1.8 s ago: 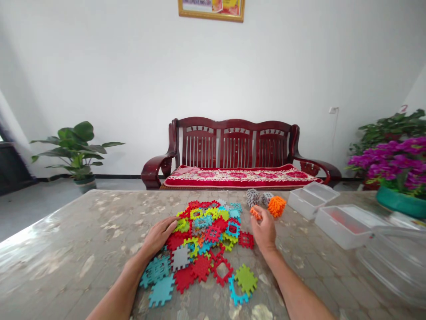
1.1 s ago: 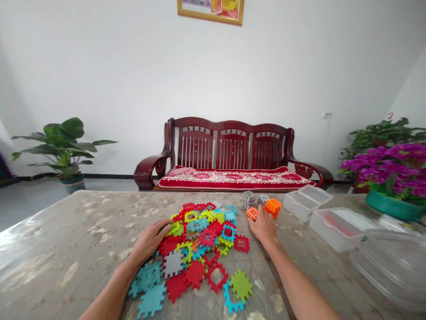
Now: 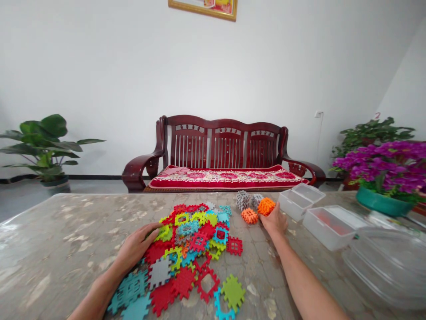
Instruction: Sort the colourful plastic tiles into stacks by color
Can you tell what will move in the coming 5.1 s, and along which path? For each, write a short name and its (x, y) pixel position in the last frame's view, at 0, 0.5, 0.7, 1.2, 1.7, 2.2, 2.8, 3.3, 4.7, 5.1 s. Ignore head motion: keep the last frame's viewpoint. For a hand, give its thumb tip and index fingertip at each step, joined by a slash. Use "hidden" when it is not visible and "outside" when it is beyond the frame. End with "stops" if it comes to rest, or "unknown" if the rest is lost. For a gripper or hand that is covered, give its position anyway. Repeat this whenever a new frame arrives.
left hand: (159, 230)/(163, 226) (159, 229)/(163, 225) (159, 229)/(163, 221) (167, 230)/(172, 221) (181, 233)/(185, 223) (179, 227)/(184, 219) (176, 316)/(177, 265) (168, 238)/(164, 230) (164, 237)/(171, 230) (165, 237)/(171, 230)

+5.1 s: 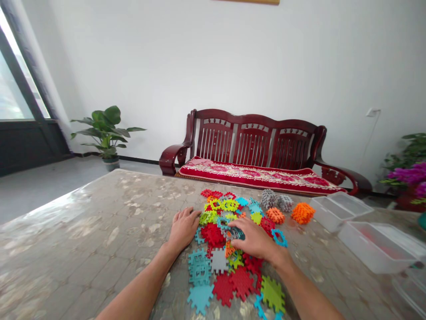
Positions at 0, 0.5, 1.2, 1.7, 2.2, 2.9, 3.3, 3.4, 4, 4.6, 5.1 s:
orange square tile: hidden hidden (209, 200) (209, 202) (207, 201) (286, 204) (310, 205) (310, 203) hidden hidden hidden
right hand: (234, 244)/(227, 227) (229, 209)/(221, 202) (212, 199)/(213, 202) (206, 205)/(213, 201) (207, 206)/(210, 197) (285, 208)/(291, 195) (311, 208)/(313, 196) (311, 207)/(311, 195) (277, 216)/(270, 210) (246, 218)/(243, 217) (242, 248)/(228, 239)

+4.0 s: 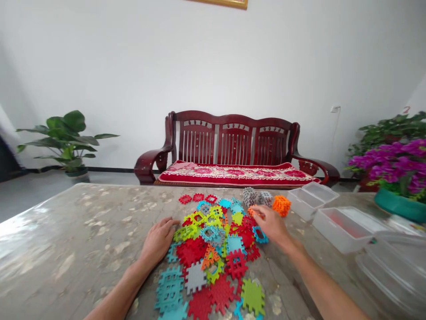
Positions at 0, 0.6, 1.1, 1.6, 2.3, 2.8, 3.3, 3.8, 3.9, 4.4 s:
orange triangular tile: (210, 257) (210, 257) (210, 257) (212, 257) (267, 213) (259, 207) (254, 209) hidden hidden hidden
right hand: (255, 214)/(250, 208) (227, 219)/(224, 219) (220, 253)/(205, 247) (219, 260)/(208, 259) (269, 215)/(271, 210) (264, 210)/(264, 206) (259, 212)/(258, 208) (256, 214)/(253, 211) (247, 217)/(243, 216) (224, 222)/(225, 222)

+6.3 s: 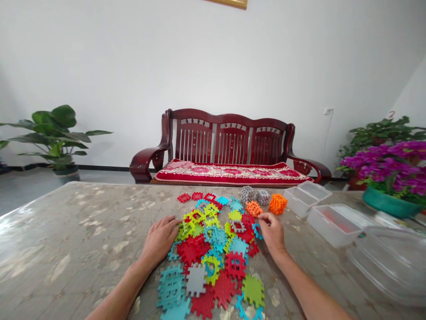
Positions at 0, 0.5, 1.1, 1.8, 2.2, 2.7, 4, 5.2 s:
stack of orange triangular tiles: (254, 209) (254, 209) (254, 209) (254, 209) (254, 209) (254, 209) (253, 209) (231, 199)
bright blue square frame tile: (257, 230) (238, 231) (232, 229) (230, 227) (241, 224) hidden (239, 230) (239, 230)
lime green frame tile: (182, 230) (176, 227) (171, 224) (170, 223) (170, 226) (171, 227) hidden hidden
left hand: (176, 227)/(182, 222) (171, 225)/(175, 222) (171, 222)/(173, 216) (169, 223)/(170, 212) (171, 223)/(173, 215) stops
right hand: (262, 220)/(259, 219) (234, 233)/(229, 226) (239, 228)/(235, 221) (232, 233)/(232, 222) (246, 225)/(244, 221) (226, 215)/(224, 209) (254, 215)/(267, 200) (232, 205)/(238, 195)

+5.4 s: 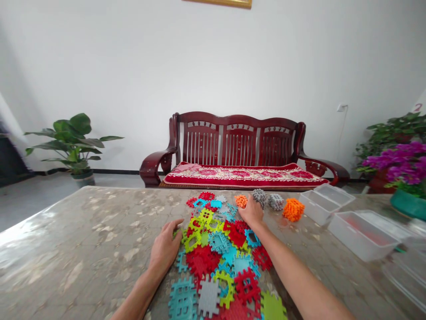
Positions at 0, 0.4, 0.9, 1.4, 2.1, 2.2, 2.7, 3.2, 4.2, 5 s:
bright blue square frame tile: (252, 238) (252, 238) (253, 236) (269, 224) (270, 223) stops
light blue solid square tile: (243, 265) (243, 265) (243, 265) (243, 265) (243, 265) (243, 265) (243, 262) (243, 249) (274, 211) (259, 222)
right hand: (242, 207)/(248, 197) (246, 211)/(251, 198) (255, 242)/(249, 227) (277, 230)/(270, 218) (270, 226)/(268, 215) (271, 225)/(268, 215) (249, 267)/(238, 253) (248, 246)/(245, 242) (275, 218)/(278, 208) (265, 226)/(264, 220)

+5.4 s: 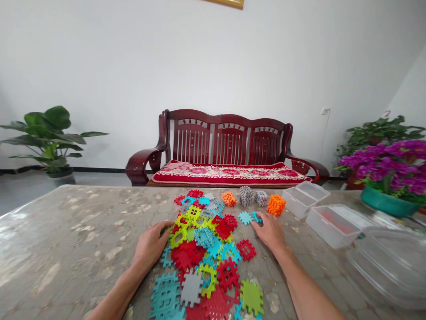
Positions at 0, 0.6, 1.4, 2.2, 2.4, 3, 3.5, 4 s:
teal window tile: (204, 236) (204, 236) (211, 224) (245, 219) (247, 221) (261, 215) (258, 213) (249, 214)
right hand: (254, 222)/(255, 214) (245, 223)/(241, 219) (215, 226)/(211, 224) (249, 226)/(250, 212) (246, 229)/(249, 211) (262, 219)/(261, 209) (256, 216)/(262, 206) (249, 218)/(252, 205)

